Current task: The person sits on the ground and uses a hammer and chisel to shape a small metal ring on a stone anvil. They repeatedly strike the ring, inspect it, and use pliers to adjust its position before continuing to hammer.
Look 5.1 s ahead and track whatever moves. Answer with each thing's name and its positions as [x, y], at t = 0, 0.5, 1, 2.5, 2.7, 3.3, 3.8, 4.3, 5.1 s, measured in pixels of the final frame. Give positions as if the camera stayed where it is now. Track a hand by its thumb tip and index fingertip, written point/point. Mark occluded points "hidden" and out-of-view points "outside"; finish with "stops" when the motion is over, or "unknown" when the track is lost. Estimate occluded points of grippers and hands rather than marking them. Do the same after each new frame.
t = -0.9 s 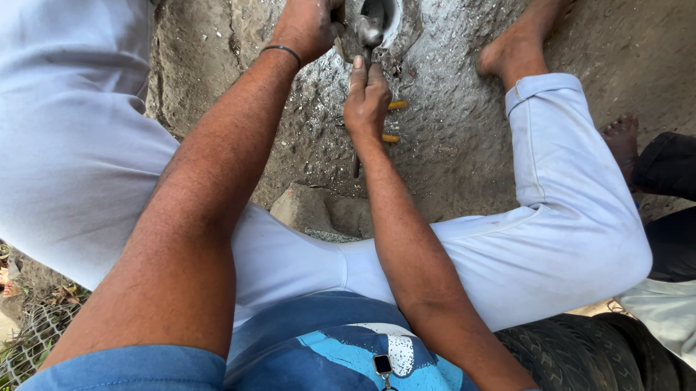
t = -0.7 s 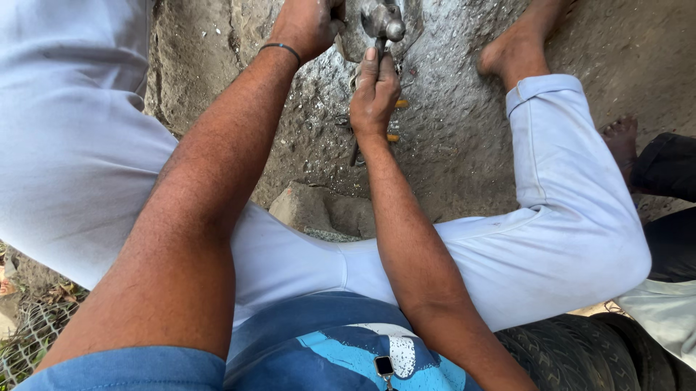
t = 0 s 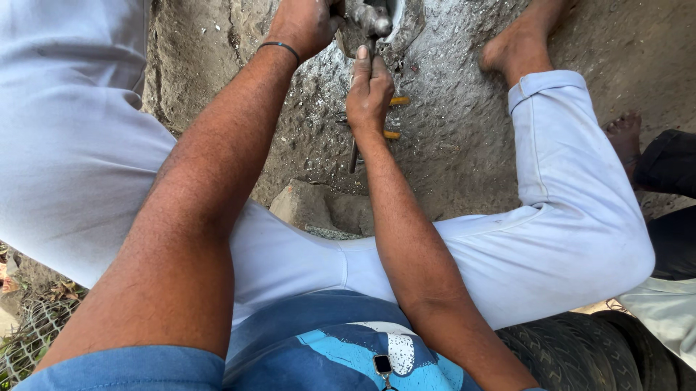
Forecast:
metal-handled ball-peen hammer: [367, 63] [363, 68] [363, 54] [362, 92] [342, 119] [348, 137] [348, 137] [348, 137] hidden
small metal ring: [337, 9] hidden hidden hidden hidden hidden [534, 144] [570, 269] hidden
left hand: [343, 20]/[341, 16] [345, 9]/outside [344, 4]/outside [350, 9]/outside [350, 22]/[357, 4] [347, 90]/[347, 81] [379, 63]/[387, 48] [296, 36]/outside outside
right hand: [364, 46]/[354, 69] [362, 28]/[356, 45] [365, 22]/[357, 47] [341, 63]/[350, 71] [315, 116]/[334, 106] [317, 126]/[327, 125] [490, 154]/[510, 143] [577, 256]/[576, 259] [381, 170]/[389, 160]

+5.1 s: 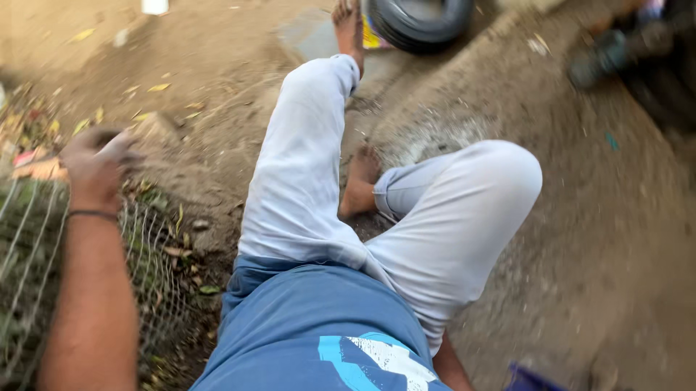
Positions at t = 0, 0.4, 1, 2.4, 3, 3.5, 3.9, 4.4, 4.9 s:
left hand: [130, 135]/[132, 133] [83, 117]/[88, 124] [312, 89]/[317, 86] [172, 9]/[169, 16] outside outside outside outside unknown
right hand: [405, 260]/[412, 258] [416, 225]/[426, 216] [359, 59]/[355, 26] outside outside outside outside outside outside

